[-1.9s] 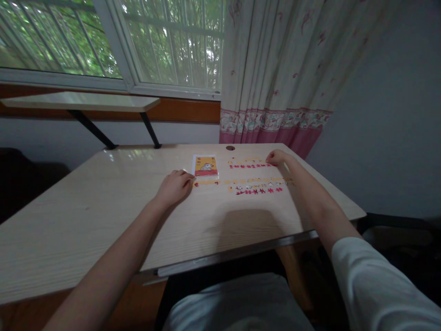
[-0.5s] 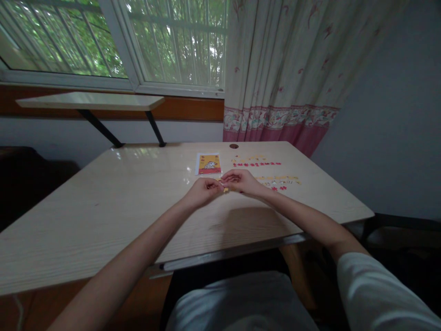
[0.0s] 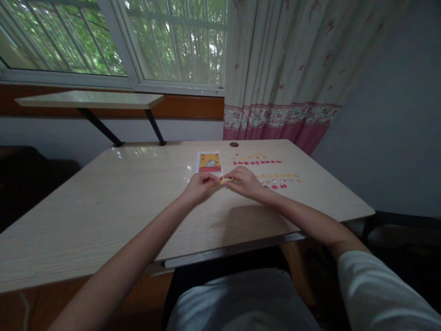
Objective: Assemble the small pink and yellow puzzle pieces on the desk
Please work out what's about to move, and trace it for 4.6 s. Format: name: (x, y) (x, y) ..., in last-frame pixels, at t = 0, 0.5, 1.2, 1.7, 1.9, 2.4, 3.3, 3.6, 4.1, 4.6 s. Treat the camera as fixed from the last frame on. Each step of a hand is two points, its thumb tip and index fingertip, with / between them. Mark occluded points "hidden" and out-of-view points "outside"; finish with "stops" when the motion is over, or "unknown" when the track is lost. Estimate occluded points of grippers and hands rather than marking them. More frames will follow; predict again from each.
yellow puzzle piece with red mark: (223, 181) (224, 179) (223, 182) (221, 186) (219, 188) (192, 180) (197, 185) stops
right hand: (225, 184)/(225, 180) (226, 181)/(225, 177) (227, 180)/(223, 177) (224, 186)/(224, 183) (223, 189)/(221, 183) (227, 183)/(226, 177) (199, 187)/(200, 183) (200, 188)/(200, 184) (201, 187)/(200, 186) (206, 185)/(201, 184)

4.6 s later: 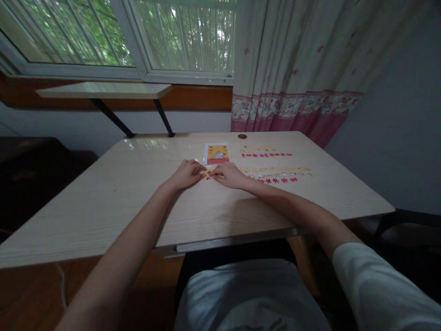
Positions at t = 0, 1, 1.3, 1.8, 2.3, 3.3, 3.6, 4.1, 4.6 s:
right hand: (214, 175)/(210, 175) (235, 169)/(230, 170) (235, 169)/(230, 170) (234, 169)/(230, 170) (234, 168)/(230, 170) (249, 148)/(250, 147) (248, 149)/(249, 148) (254, 147)/(253, 146) unknown

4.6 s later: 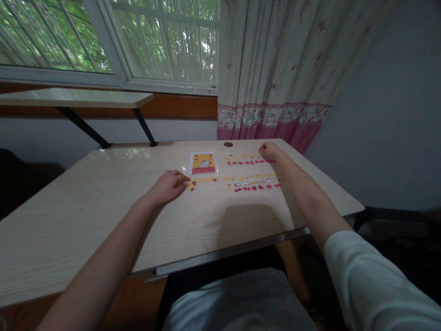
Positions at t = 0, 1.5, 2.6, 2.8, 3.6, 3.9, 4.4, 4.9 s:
yellow puzzle piece with red patch: (252, 157) (252, 157) (227, 163) (222, 166) (215, 181) stops

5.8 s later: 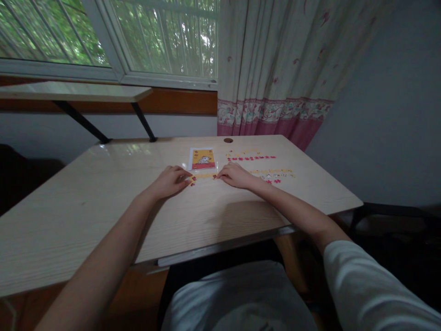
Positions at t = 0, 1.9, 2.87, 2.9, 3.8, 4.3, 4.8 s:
yellow puzzle piece with dark speck: (227, 155) hidden (225, 156) (225, 156) (215, 178) (214, 182) (213, 175)
left hand: (191, 181)/(192, 177) (189, 180)/(191, 177) (190, 180)/(191, 177) (189, 180)/(191, 177) (212, 182)/(212, 183) (211, 183)/(212, 186) (209, 177)/(207, 177)

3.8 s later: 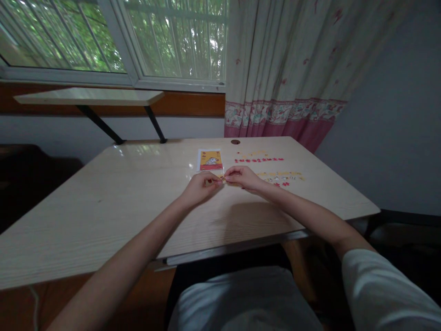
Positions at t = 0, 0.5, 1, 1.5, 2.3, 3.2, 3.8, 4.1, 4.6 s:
left hand: (220, 183)/(221, 184) (220, 184)/(221, 186) (218, 178)/(216, 178) (216, 177)/(216, 178) (213, 187)/(217, 183) (196, 178)/(198, 175) (197, 181)/(199, 177) stops

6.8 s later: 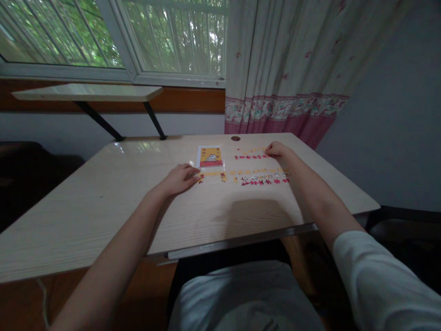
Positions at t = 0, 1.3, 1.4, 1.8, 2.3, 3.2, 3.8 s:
small yellow puzzle piece: (265, 152) (263, 153) (262, 153) (262, 151) (237, 164) (222, 177) (221, 179)
left hand: (200, 177)/(200, 173) (200, 177)/(200, 173) (200, 177)/(199, 173) (200, 177)/(200, 173) (203, 173)/(205, 172) (218, 178)/(218, 181) (217, 179)/(217, 182)
right hand: (265, 155)/(267, 155) (259, 156)/(265, 154) (259, 156)/(264, 154) (262, 154)/(263, 150) (237, 164)/(237, 158) (224, 178)/(223, 175) (223, 183)/(221, 176)

